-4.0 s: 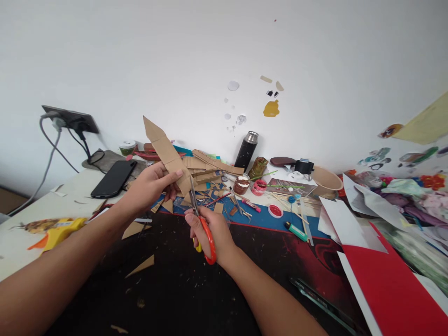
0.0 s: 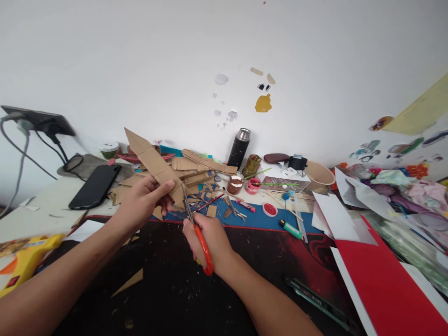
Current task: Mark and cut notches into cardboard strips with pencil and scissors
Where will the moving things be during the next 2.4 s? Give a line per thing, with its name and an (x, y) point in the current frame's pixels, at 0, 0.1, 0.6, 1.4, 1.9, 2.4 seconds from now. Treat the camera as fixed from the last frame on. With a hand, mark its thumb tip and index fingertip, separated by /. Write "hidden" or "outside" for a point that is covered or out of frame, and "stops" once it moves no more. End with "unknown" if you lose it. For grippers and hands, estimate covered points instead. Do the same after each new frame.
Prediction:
right hand: (183, 222)/(191, 236) (183, 222)/(192, 236) (183, 223)/(188, 237) (165, 232)/(178, 230) (176, 224)/(189, 235) (181, 224)/(191, 236)

